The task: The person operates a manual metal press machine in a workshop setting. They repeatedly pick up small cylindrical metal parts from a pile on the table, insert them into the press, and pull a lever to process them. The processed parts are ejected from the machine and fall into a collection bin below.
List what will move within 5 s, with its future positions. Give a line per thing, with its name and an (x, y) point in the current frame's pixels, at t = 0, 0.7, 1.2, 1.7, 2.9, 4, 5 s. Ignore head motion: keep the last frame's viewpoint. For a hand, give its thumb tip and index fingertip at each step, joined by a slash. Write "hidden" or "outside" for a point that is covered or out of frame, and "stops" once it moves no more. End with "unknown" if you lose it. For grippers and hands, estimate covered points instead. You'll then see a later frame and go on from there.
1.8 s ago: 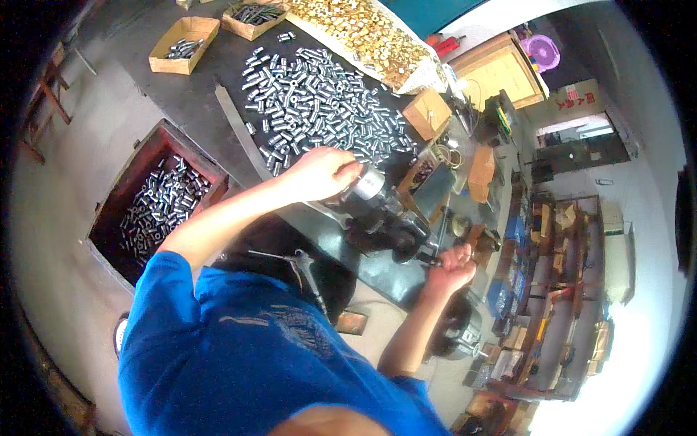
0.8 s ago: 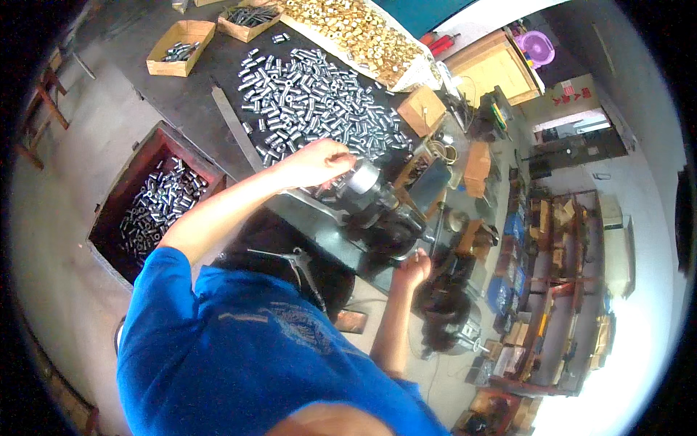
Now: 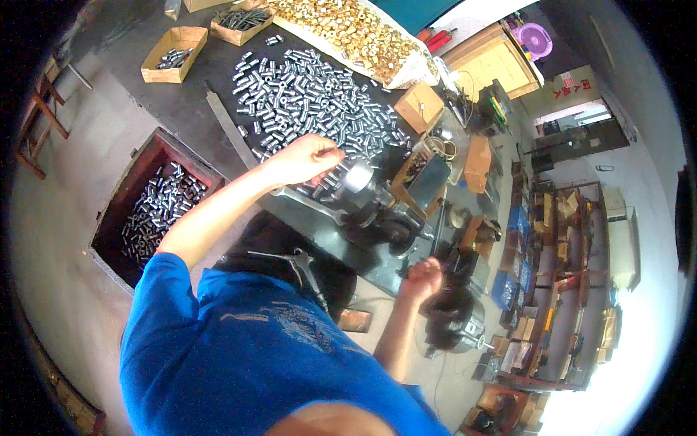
metal crank handle: (405, 267) (427, 257) (401, 257) (403, 259) (422, 235) (433, 244) (425, 258)
small silver metal cylinder: hidden hidden (318, 159) (343, 164) (348, 166) (349, 163) (341, 163)
left hand: (341, 156)/(328, 170) (171, 199)/(168, 198) (303, 170)/(306, 164) (337, 159)/(341, 158) (342, 167)/(349, 161) (344, 166)/(345, 166) (339, 160)/(337, 164)
right hand: (436, 263)/(431, 262) (469, 258)/(461, 254) (425, 255)/(420, 253) (426, 259)/(420, 255) (433, 228)/(429, 224) (469, 241)/(463, 236) (463, 256)/(456, 252)

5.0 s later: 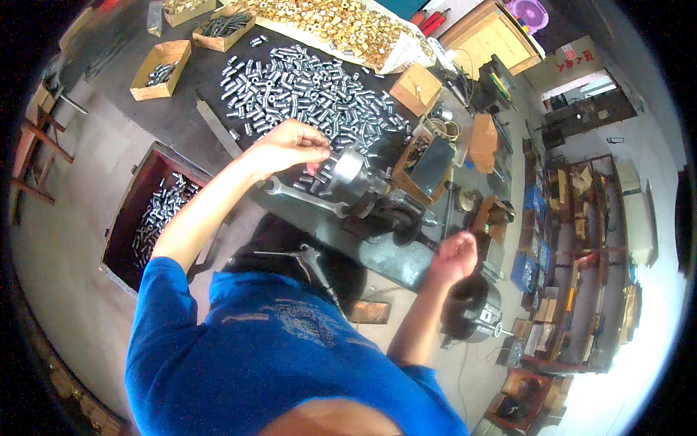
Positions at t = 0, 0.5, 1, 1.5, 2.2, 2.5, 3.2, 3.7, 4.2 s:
metal crank handle: (432, 245) (435, 219) (416, 257) (414, 239) (413, 243) (413, 244) (412, 254) (437, 218) (420, 254)
small silver metal cylinder: hidden hidden hidden hidden (310, 178) (317, 177) (340, 158) stops
left hand: (328, 153)/(327, 156) (327, 154)/(328, 149) (178, 195)/(178, 190) (293, 191)/(292, 182) (297, 192)/(298, 184) (310, 182)/(307, 174) (333, 158)/(340, 152) stops
right hand: (472, 240)/(464, 237) (448, 202)/(441, 199) (452, 257)/(441, 251) (430, 234)/(425, 230) (430, 238)/(427, 233) (430, 238)/(427, 233) (439, 248)/(432, 244) (462, 199)/(457, 194) (452, 250)/(445, 246)

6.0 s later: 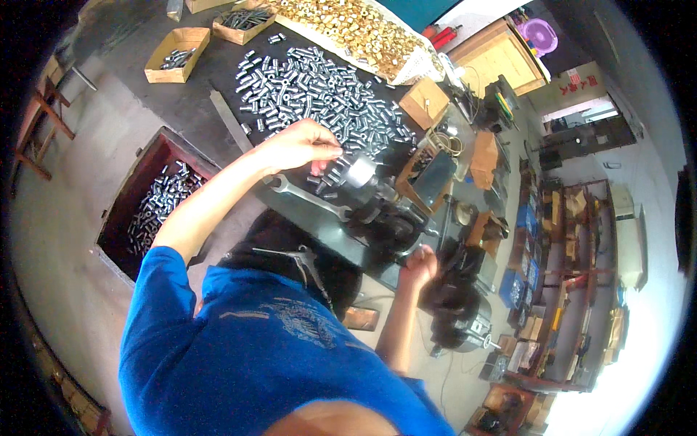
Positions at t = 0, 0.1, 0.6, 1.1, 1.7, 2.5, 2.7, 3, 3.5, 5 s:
metal crank handle: (408, 253) (428, 234) (426, 260) (415, 245) (412, 252) (434, 256) (438, 231) (416, 250) (441, 234) (434, 227)
small silver metal cylinder: hidden hidden hidden (331, 178) (340, 162) (351, 161) (353, 161) (354, 162) (354, 162) (342, 158)
left hand: (340, 152)/(334, 162) (329, 152)/(323, 161) (192, 178)/(189, 179) (319, 186)/(316, 179) (331, 164)/(338, 159) (343, 164)/(351, 159) (343, 164)/(352, 159) (347, 164)/(354, 159) (348, 165)/(356, 159) (336, 151)/(336, 155)
right hand: (432, 251)/(426, 248) (440, 224)/(434, 220) (466, 261)/(455, 256) (428, 242)/(424, 238) (428, 247)/(424, 244) (470, 245)/(461, 243) (468, 216)/(462, 210) (432, 245)/(428, 240) (476, 226)/(471, 221) (448, 218)/(441, 216)

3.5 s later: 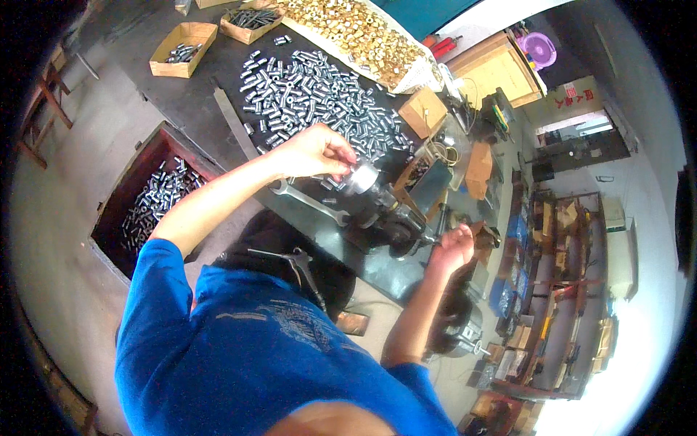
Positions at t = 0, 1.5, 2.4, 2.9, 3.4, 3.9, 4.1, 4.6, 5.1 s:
metal crank handle: (433, 240) (426, 234) (401, 257) (402, 257) (403, 259) (403, 260) (400, 268) (429, 236) (417, 265)
small silver metal cylinder: hidden hidden (298, 178) (308, 178) (319, 179) (351, 168) stops
left hand: (347, 170)/(354, 165) (336, 156)/(334, 160) (297, 183)/(293, 173) (295, 184)/(295, 178) (311, 179)/(309, 171) (347, 165)/(351, 162) stops
right hand: (468, 233)/(463, 228) (440, 225)/(433, 222) (421, 254)/(416, 250) (424, 257)/(417, 253) (423, 257)/(418, 254) (423, 260)/(419, 256) (429, 266)/(423, 262) (456, 222)/(451, 218) (454, 264)/(444, 261)

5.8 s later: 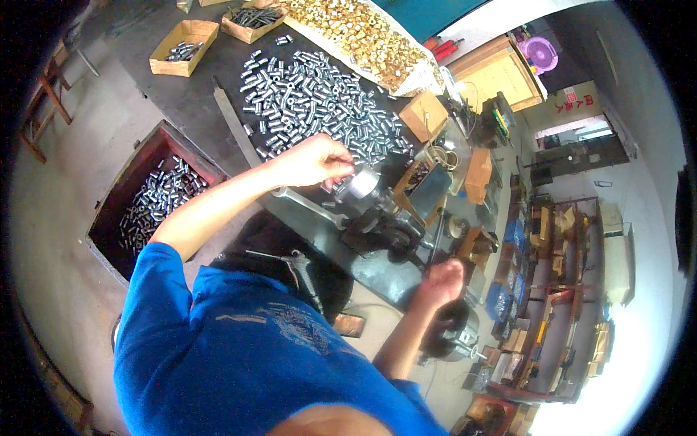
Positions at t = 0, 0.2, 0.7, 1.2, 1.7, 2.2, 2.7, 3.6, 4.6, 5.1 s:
metal crank handle: (419, 265) (398, 270) (429, 251) (425, 238) (407, 273) (401, 260) (403, 261) (421, 267) (431, 249) (406, 272)
small silver metal cylinder: hidden hidden hidden hidden hidden hidden (339, 163) (349, 171) stops
left hand: (350, 170)/(348, 173) (351, 167)/(344, 175) (353, 164)/(353, 169) (343, 160)/(341, 164) (213, 176)/(208, 172) (272, 170)/(279, 164) (326, 164)/(330, 163) (343, 169)/(348, 164) (349, 173)/(355, 168) (346, 171)/(349, 169)
right hand: (460, 268)/(451, 264) (426, 265)/(421, 263) (468, 248)/(460, 243) (437, 229)/(431, 226) (440, 273)/(432, 270) (421, 256)/(414, 253) (420, 259)/(416, 255) (461, 261)/(452, 259) (469, 243)/(464, 238) (439, 270)/(434, 268)

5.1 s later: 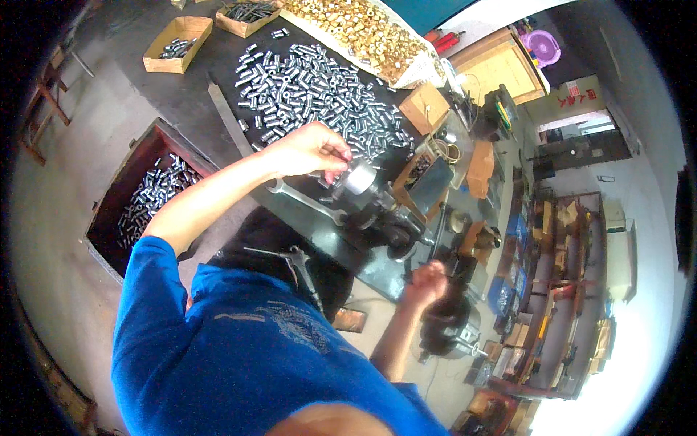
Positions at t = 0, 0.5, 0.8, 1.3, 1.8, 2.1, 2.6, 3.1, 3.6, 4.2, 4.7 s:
metal crank handle: (407, 269) (430, 235) (415, 269) (429, 233) (398, 269) (406, 252) (403, 258) (400, 269) (430, 236) (428, 262) (429, 232)
small silver metal cylinder: (348, 166) (347, 162) (345, 164) (303, 150) hidden hidden hidden hidden hidden hidden hidden
small silver metal cylinder: hidden hidden hidden hidden hidden (314, 154) (352, 163) stops
left hand: (344, 166)/(348, 164) (342, 161)/(346, 158) (338, 161)/(342, 158) (292, 147)/(297, 144) (212, 165)/(212, 162) (303, 168)/(302, 159) (345, 163)/(351, 160) (348, 164)/(352, 162) (346, 161)/(346, 162) (341, 169)/(350, 164) (344, 169)/(354, 163)
right hand: (441, 267)/(435, 265) (463, 226)/(456, 221) (454, 270)/(444, 266) (457, 223)/(451, 219) (430, 266)/(422, 263) (421, 248)/(418, 244) (422, 257)/(417, 253) (429, 268)/(423, 265) (460, 224)/(455, 221) (465, 254)/(457, 252) (456, 219)/(449, 216)

